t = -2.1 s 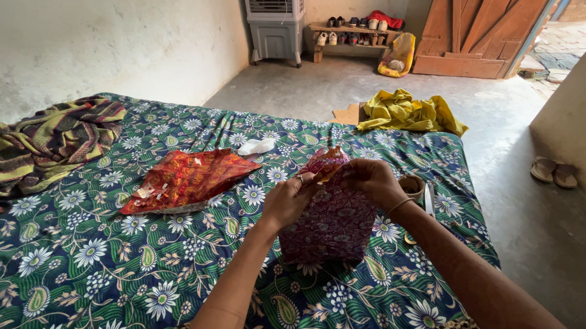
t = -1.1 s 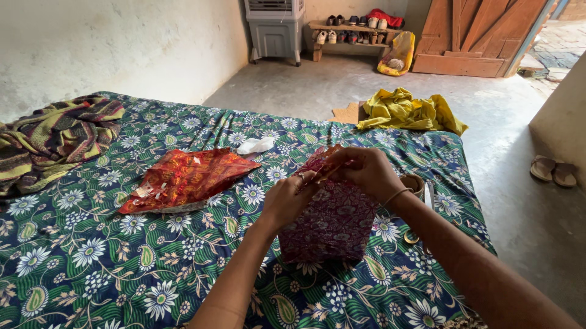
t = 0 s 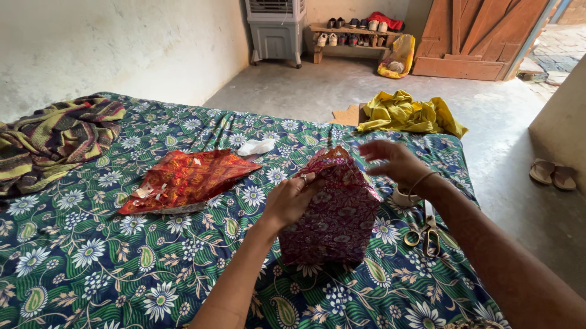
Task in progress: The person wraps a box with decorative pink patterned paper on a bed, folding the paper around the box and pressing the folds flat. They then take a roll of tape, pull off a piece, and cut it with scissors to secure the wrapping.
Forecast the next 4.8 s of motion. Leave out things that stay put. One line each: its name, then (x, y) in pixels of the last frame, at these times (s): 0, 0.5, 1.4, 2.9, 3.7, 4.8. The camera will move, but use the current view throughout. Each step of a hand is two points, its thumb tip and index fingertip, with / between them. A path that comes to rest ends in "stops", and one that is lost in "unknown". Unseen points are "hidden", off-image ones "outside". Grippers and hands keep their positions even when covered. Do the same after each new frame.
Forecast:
right hand: (367, 171)/(360, 150) (362, 185)/(357, 177) (334, 161)/(336, 155) (352, 171)/(348, 161) (338, 168)/(340, 160) (341, 157)/(339, 149)

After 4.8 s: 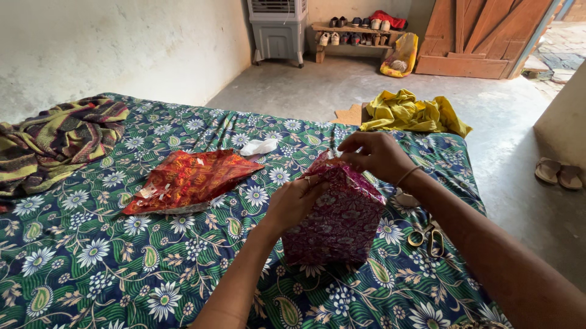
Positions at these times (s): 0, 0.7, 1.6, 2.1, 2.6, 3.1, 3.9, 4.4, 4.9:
left hand: (326, 186)/(326, 182) (327, 185)/(321, 187) (326, 184)/(314, 200) (327, 185)/(320, 195) (328, 185)/(314, 202) (326, 184)/(314, 204) (325, 187)/(322, 189) (325, 185)/(318, 197) (324, 187)/(324, 192)
right hand: (343, 157)/(341, 149) (353, 190)/(351, 181) (360, 139)/(355, 134) (356, 190)/(352, 180) (372, 178)/(367, 164) (356, 178)/(352, 173) (336, 165)/(336, 165) (349, 147)/(351, 152) (337, 187)/(331, 166)

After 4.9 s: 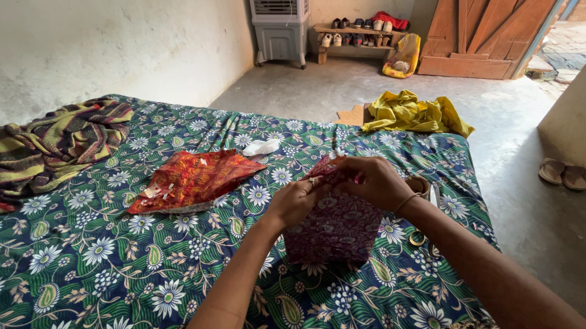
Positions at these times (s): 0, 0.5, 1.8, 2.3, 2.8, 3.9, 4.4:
left hand: (326, 187)/(325, 192) (310, 168)/(324, 178) (319, 173)/(318, 167) (331, 169)/(328, 166) (325, 137)/(330, 138) (325, 174)/(327, 180) (328, 178)/(330, 178)
right hand: (339, 187)/(333, 166) (334, 184)/(333, 176) (338, 181)/(334, 173) (339, 176)/(336, 173) (339, 178)/(336, 170) (364, 158)/(357, 152) (355, 175)/(353, 168)

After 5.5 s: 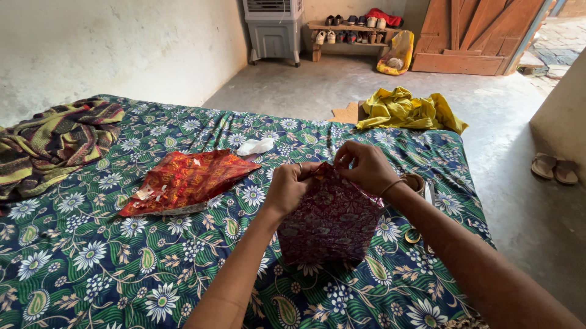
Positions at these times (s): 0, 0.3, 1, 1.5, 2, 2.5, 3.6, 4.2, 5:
right hand: (338, 171)/(338, 161) (341, 171)/(336, 169) (342, 166)/(340, 163) (345, 164)/(342, 153) (367, 193)/(368, 191) (348, 178)/(346, 175) (354, 185)/(352, 178) (370, 201)/(366, 194) (340, 190)/(334, 175)

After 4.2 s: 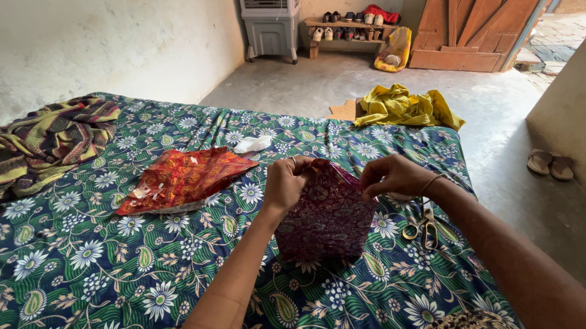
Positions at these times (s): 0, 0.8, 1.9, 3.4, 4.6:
left hand: (312, 171)/(322, 162) (311, 174)/(319, 165) (312, 174)/(320, 167) (301, 180)/(297, 184) (322, 192)/(307, 179)
right hand: (366, 197)/(363, 190) (336, 186)/(331, 171) (330, 184)/(329, 155) (321, 169)/(318, 160) (326, 165)/(320, 159)

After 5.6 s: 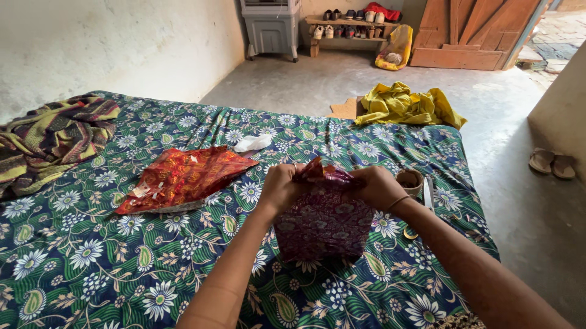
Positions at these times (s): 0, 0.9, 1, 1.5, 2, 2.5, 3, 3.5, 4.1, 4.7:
left hand: (315, 185)/(315, 178) (300, 195)/(300, 188) (300, 195)/(301, 187) (301, 189)/(300, 183) (300, 189)/(303, 179) (297, 186)/(302, 183) (298, 188)/(307, 176) (295, 185)/(304, 174) (292, 186)/(306, 175) (295, 187)/(311, 175)
right hand: (345, 197)/(345, 184) (349, 191)/(344, 179) (348, 190)/(344, 178) (343, 187)/(336, 175) (342, 184)/(331, 175) (343, 183)/(330, 174) (345, 181)/(331, 171) (346, 184)/(328, 169) (338, 182)/(324, 173) (336, 186)/(323, 172)

